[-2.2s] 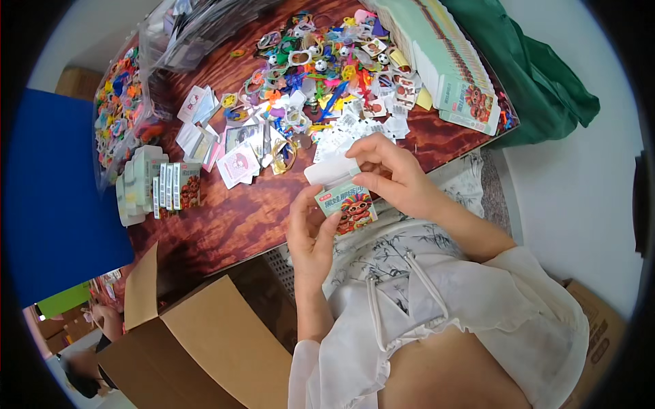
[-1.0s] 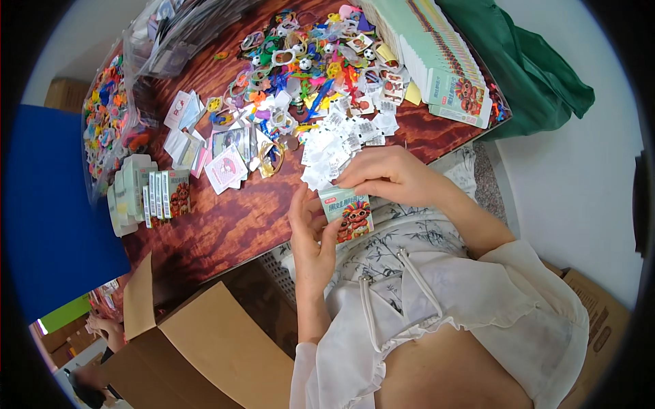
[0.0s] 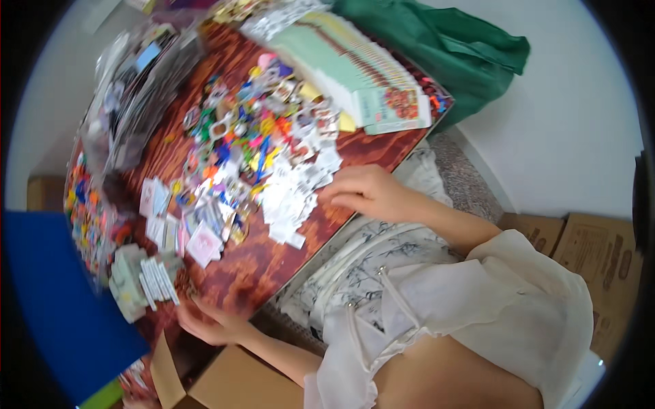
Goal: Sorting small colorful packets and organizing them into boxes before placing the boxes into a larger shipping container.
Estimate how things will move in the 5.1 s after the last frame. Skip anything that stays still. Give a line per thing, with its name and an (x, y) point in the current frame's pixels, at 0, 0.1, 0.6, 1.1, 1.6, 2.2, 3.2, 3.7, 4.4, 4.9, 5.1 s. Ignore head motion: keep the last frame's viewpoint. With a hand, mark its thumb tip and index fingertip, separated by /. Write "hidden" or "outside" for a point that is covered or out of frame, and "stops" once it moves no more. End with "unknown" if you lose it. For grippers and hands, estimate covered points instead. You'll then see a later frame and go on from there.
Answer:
small green cartoon box: (393, 108) (393, 108) (393, 110) (380, 108) (341, 274) (324, 249) (333, 258) (337, 252) (332, 258) (236, 298) (240, 290)
left hand: (195, 299)/(182, 299) (254, 310)/(251, 310) (258, 284)/(253, 281) (263, 288)/(258, 284) (359, 299)/(338, 245) (347, 270)/(336, 241) (324, 267)/(298, 250) (331, 261)/(287, 236) (323, 263)/(299, 238) (268, 289)/(220, 286) (262, 287)/(220, 286)
right hand: (335, 202)/(327, 197) (364, 154)/(360, 150) (419, 113)/(432, 89) (416, 97)/(419, 92) (346, 265)/(338, 260) (330, 244)/(320, 235) (323, 238)/(318, 232) (323, 235)/(323, 229) (330, 235)/(317, 235) (244, 256)/(238, 251) (220, 236)/(204, 229)

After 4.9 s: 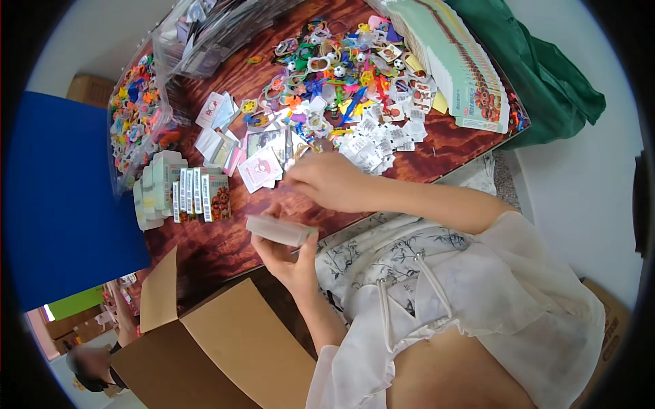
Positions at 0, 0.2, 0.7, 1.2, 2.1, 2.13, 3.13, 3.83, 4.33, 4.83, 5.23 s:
small green cartoon box: (279, 231) (282, 226) (292, 222) (321, 216) (304, 208) (303, 208) (308, 202) (312, 203) (308, 206) (312, 206) (314, 207)
pink cartoon card: (260, 170) (252, 171) (316, 174) (349, 186) hidden hidden hidden hidden hidden hidden hidden
pendant with tan cord: (307, 161) (307, 161) (307, 161) (307, 161) hidden hidden (322, 154) (322, 169) (304, 173) (301, 172) (314, 179)
left hand: (317, 232)/(263, 216) (304, 230)/(260, 217) (305, 232)/(265, 213) (335, 227)/(301, 197) (317, 219)/(280, 202) (317, 219)/(280, 203) (322, 211)/(283, 195) (330, 210)/(291, 190) (338, 211)/(289, 194) (338, 207)/(294, 190) (339, 213)/(294, 194)
right hand: (298, 194)/(294, 187) (276, 169)/(263, 156) (326, 171)/(330, 167) (344, 179)/(344, 170) (301, 161)/(294, 151) (303, 160)/(296, 151) (330, 148)/(330, 143) (322, 169)/(316, 166) (301, 188)/(291, 180) (300, 179)/(296, 179) (315, 183)/(311, 177)

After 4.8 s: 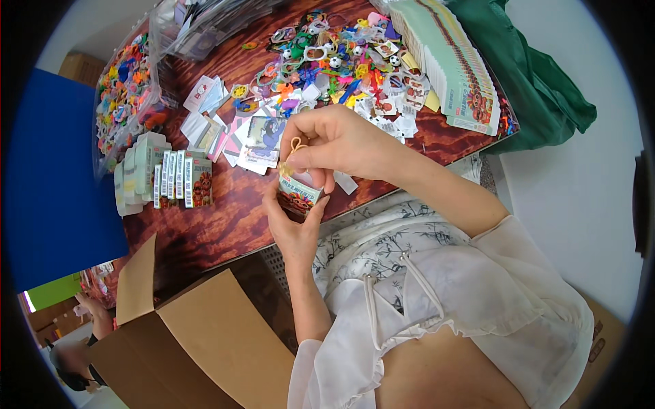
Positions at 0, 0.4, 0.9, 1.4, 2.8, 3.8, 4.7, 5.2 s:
small green cartoon box: (299, 195) (300, 197) (302, 197) (285, 199) (294, 193) (313, 186) (320, 180) (316, 184)
pendant with tan cord: (294, 155) (305, 165) (294, 168) hidden hidden hidden hidden hidden
left hand: (326, 198)/(281, 178) (326, 204)/(281, 182) (324, 204)/(279, 180) (306, 206)/(263, 187) (310, 202)/(271, 184) (331, 194)/(295, 168) (331, 194)/(297, 169) (337, 194)/(299, 168)
right hand: (292, 163)/(288, 163) (306, 170)/(301, 164) (316, 172)/(310, 161) (348, 160)/(347, 155) (352, 169)/(354, 166) (326, 168)/(324, 162) (399, 95)/(399, 89) (324, 155)/(326, 149)

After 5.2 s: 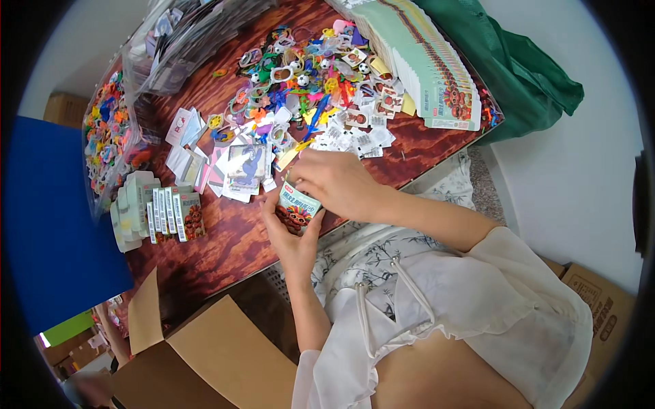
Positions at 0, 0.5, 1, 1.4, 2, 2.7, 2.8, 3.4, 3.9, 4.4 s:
small green cartoon box: (298, 208) (307, 202) (332, 216) (341, 221) (336, 221) (204, 223) (193, 219) stops
small green cartoon box: (452, 104) (452, 104) (452, 104) (452, 104) (452, 104) (452, 104) (452, 104) (448, 110) (400, 146) (323, 205)
left hand: (321, 212)/(280, 191) (318, 210)/(278, 193) (318, 223)/(305, 203) (329, 225)/(300, 201) (325, 226)/(294, 198) (195, 230)/(181, 210) (189, 226)/(175, 212) (270, 204)/(256, 192) (399, 247)/(372, 185) (317, 212)/(330, 186)
right hand: (300, 179)/(301, 173) (317, 187)/(319, 179) (332, 190)/(326, 184) (333, 198)/(333, 194) (345, 199)/(332, 193) (337, 200)/(331, 194) (351, 184)/(347, 178) (452, 120)/(460, 97) (393, 229)/(391, 225) (333, 182)/(326, 178)

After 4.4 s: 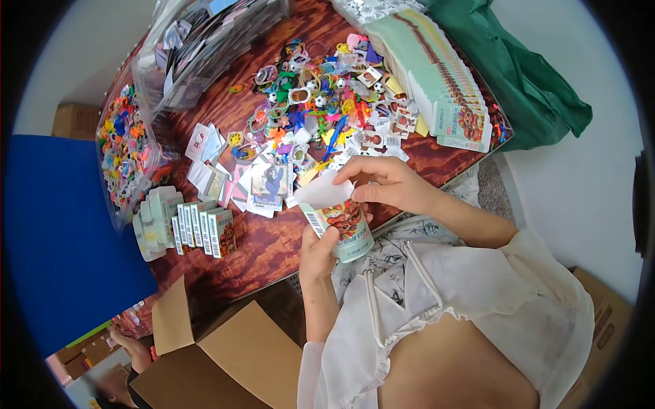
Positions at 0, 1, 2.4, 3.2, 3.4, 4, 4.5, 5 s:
small green cartoon box: (343, 225) (347, 208) (350, 224) (359, 227) (354, 227) (349, 220) (269, 240) (251, 240)
left hand: (338, 230)/(349, 203) (335, 226)/(305, 193) (341, 231)/(310, 199) (349, 231)/(327, 194) (344, 230)/(318, 193) (337, 225)/(320, 193) (304, 236)/(252, 220) (269, 240)/(234, 230)
right hand: (352, 204)/(345, 199) (352, 179)/(345, 168) (350, 199)/(349, 195) (355, 201)/(354, 195) (359, 205)/(348, 201) (353, 196)/(343, 190) (275, 200)/(276, 199) (225, 189)/(216, 190)

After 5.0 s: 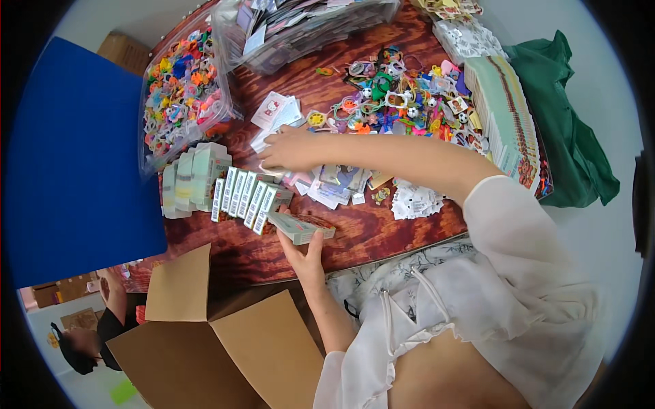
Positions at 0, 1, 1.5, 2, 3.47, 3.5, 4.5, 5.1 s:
small green cartoon box: (301, 227) (316, 224) (358, 221) (378, 228) (363, 225) (361, 225) (355, 214) (378, 220)
Hello Kitty card: (270, 109) (315, 132) (384, 194) hidden hidden hidden hidden hidden
left hand: (321, 232)/(282, 213) (343, 233)/(300, 215) (374, 228)/(343, 203) (383, 243)/(364, 212) (379, 235)/(349, 209) (379, 236)/(349, 209) (382, 228)/(346, 205) (381, 237)/(360, 204)
right hand: (280, 168)/(268, 168) (309, 120)/(310, 114) (380, 179)/(387, 182) (386, 221)/(392, 221) (412, 160)/(407, 154) (412, 159)/(406, 154) (383, 234)/(387, 223) (446, 169)/(450, 160)

